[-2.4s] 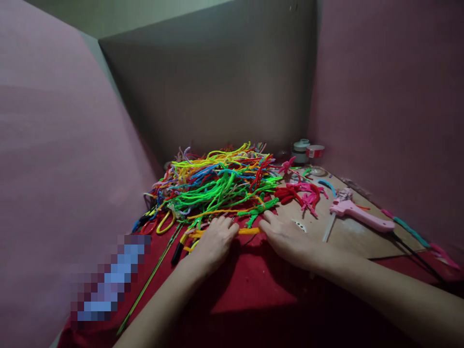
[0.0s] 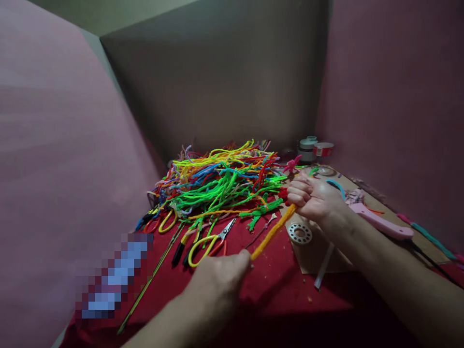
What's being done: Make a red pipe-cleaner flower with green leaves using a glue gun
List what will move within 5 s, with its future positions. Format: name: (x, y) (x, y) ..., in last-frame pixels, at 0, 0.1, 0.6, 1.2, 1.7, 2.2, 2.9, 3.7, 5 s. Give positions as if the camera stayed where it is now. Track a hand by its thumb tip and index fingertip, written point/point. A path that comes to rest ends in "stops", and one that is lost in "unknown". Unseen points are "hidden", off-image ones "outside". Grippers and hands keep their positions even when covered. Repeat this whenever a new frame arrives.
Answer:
bundle of orange pipe cleaners: (261, 246) (248, 237) (280, 247) (268, 246) (292, 247) (289, 247) (290, 249) (222, 206) (215, 214)
left hand: (242, 268)/(241, 281) (219, 252)/(216, 263) (217, 209)/(218, 214) (263, 223)/(259, 236) (260, 258)/(254, 276) (266, 275)/(267, 297) (294, 244)/(300, 265) (216, 210)/(213, 218) (214, 218)/(213, 216)
right hand: (296, 174)/(311, 184) (295, 177)/(310, 185) (284, 184)/(294, 190) (273, 183)/(270, 191) (292, 175)/(291, 171) (302, 171)/(300, 167) (307, 176)/(305, 177) (292, 233)/(282, 221) (319, 204)/(308, 190)

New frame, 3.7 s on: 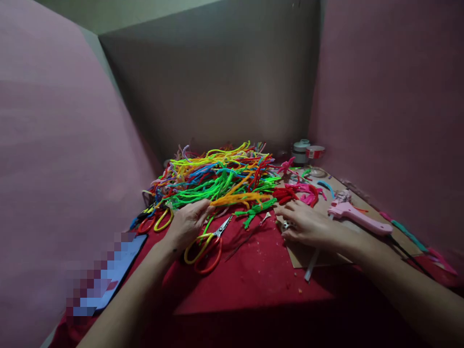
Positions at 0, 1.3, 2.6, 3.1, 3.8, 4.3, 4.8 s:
bundle of orange pipe cleaners: (218, 204) (210, 213) stops
pink glue gun: (354, 215) hidden (346, 204) (370, 218) (371, 227) (369, 230) (379, 230)
green pipe-cleaner leaves: (261, 208) (261, 208) (273, 213) (273, 201) (273, 217) stops
wire stem with white stamens: (258, 225) (258, 225) (258, 225) (258, 225) (258, 225) (266, 219) hidden
left hand: (212, 208)/(209, 216) (210, 217)/(209, 215) (272, 217)/(271, 216) (283, 222)/(280, 215) (252, 232)/(250, 237) (268, 221)/(262, 223) (291, 209)/(289, 210)
right hand: (284, 230)/(275, 220) (309, 203)/(299, 190) (359, 209)/(341, 209) (380, 226)/(352, 216) (379, 237)/(355, 228) (381, 240)/(351, 230) (391, 240)/(361, 227)

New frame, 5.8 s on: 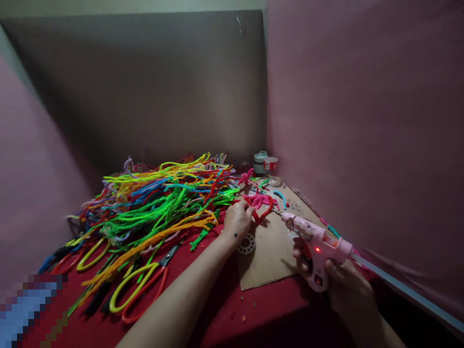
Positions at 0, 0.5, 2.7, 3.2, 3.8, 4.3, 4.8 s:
pink glue gun: (319, 246) (319, 248) (322, 243) (319, 244) (315, 244) (326, 245) (339, 242)
red pipe-cleaner petal: (254, 214) (254, 213) (258, 226) (279, 256) (286, 260) (290, 262) (293, 259)
wire stem with white stamens: hidden hidden hidden (219, 237) (214, 240) (266, 242) (282, 246)
pink pipe-cleaner petal: (262, 221) (263, 230) (274, 226) stops
left hand: (253, 207)/(252, 213) (251, 203)/(250, 202) (252, 222)/(254, 220) (220, 229)/(221, 234) (204, 247)/(205, 252) (287, 258)/(272, 250) (292, 266)/(287, 272)
right hand: (325, 259)/(304, 243) (325, 264)/(310, 248) (314, 254)/(302, 237) (320, 258)/(314, 248) (317, 257)/(305, 245) (328, 259)/(326, 256) (341, 251)/(325, 231)

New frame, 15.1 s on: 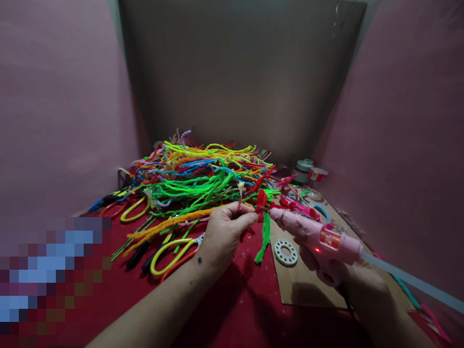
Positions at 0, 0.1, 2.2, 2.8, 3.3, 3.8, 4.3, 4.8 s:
pink glue gun: (323, 242) (323, 243) hidden (346, 254) (374, 275) stops
red pipe-cleaner petal: (261, 202) (261, 202) (262, 194) (263, 200) (291, 218) (304, 219) (295, 229) (296, 231)
wire stem with white stamens: (240, 202) (240, 202) (237, 201) (238, 204) (256, 217) (267, 217) (282, 220) (286, 223)
left hand: (260, 215)/(257, 219) (260, 214)/(257, 219) (257, 208)/(253, 211) (261, 213)/(255, 215) (277, 231)/(271, 239) (272, 216)/(270, 226) (276, 229)/(276, 237) (279, 233)/(282, 243)

